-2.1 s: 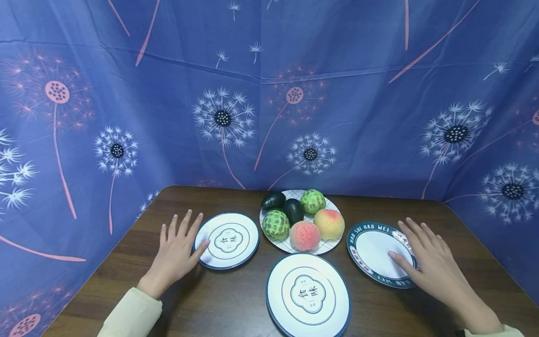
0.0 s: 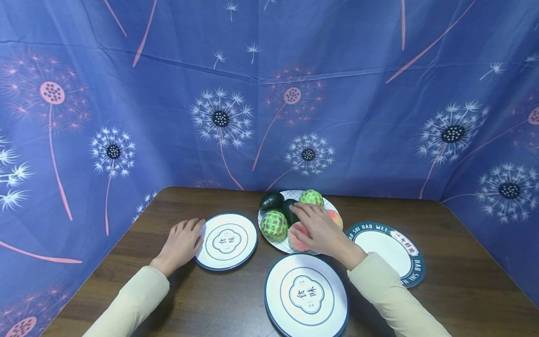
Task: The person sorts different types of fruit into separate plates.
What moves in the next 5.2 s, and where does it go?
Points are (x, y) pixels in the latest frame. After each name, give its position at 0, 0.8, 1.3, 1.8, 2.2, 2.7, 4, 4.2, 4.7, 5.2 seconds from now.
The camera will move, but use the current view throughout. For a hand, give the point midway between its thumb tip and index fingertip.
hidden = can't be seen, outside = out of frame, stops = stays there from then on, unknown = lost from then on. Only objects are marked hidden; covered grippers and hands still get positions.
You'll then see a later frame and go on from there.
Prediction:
green custard apple: (274, 226) (274, 226) (272, 226) (272, 227) (271, 227) (271, 226) (248, 225) (243, 225) (231, 232) (220, 237)
right hand: (297, 221) (277, 223) (274, 226) (272, 228) (272, 228) (271, 225) (249, 226) (244, 230) (232, 238) (221, 241)

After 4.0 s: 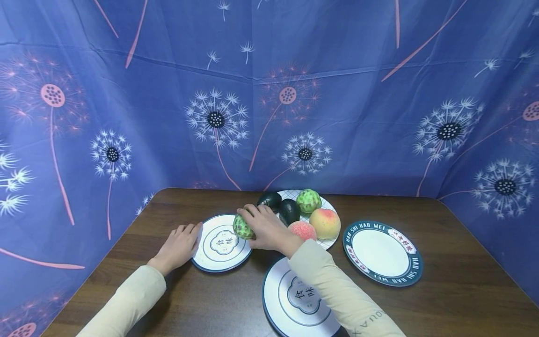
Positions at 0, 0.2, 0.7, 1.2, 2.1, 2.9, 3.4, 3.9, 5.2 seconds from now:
green custard apple: (245, 226) (240, 227) (228, 233) (217, 238) stops
right hand: (246, 227) (241, 231) (230, 239) (218, 242) (211, 244) (216, 243) (231, 234) (254, 218) (303, 197)

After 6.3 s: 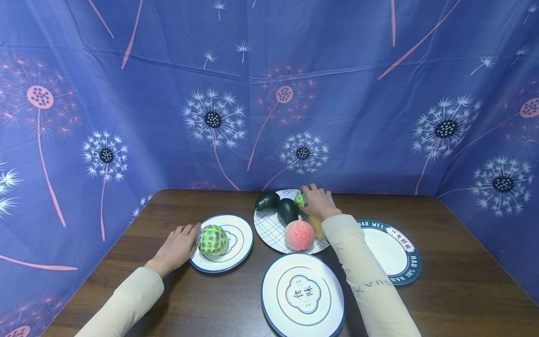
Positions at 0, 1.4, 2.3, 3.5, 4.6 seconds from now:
green custard apple: (303, 199) (303, 197) (304, 188) (268, 194) (243, 218)
right hand: (308, 198) (307, 196) (306, 187) (270, 195) (242, 221)

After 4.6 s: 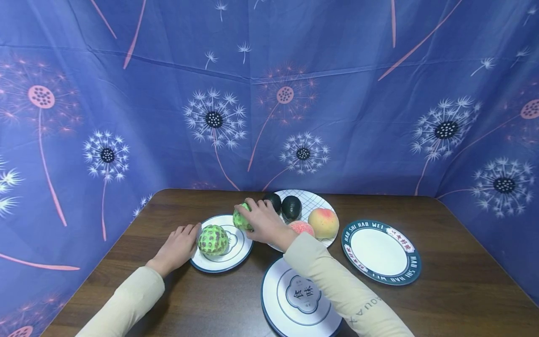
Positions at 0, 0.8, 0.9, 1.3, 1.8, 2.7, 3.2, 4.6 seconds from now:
green custard apple: (243, 217) (238, 224) stops
right hand: (243, 221) (238, 230) (238, 230) (238, 230) (236, 231) (236, 230) (240, 228) (276, 219)

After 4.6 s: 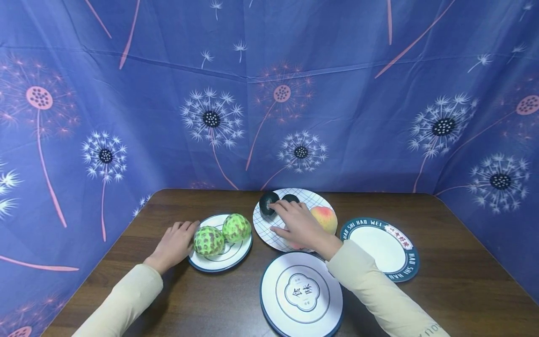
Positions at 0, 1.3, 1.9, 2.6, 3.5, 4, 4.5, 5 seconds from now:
left hand: (198, 232) (215, 208) (243, 209) (273, 221) (300, 230) (307, 233) stops
right hand: (275, 218) (322, 254) (325, 269) (327, 275) (328, 277) unknown

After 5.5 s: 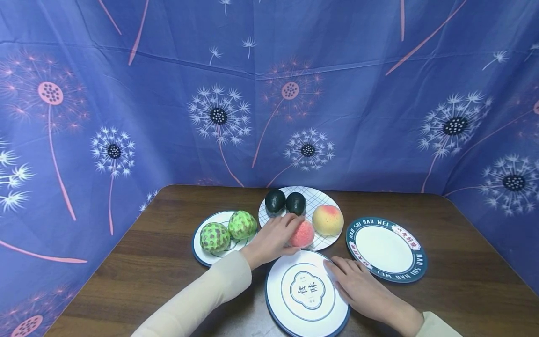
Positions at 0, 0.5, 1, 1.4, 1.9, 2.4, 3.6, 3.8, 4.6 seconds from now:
pink peach: (301, 233) (301, 241) (309, 254) (312, 264) stops
left hand: (308, 236) (308, 244) (316, 259) (319, 268) (320, 269) (320, 269) (327, 225) (328, 223) (332, 221)

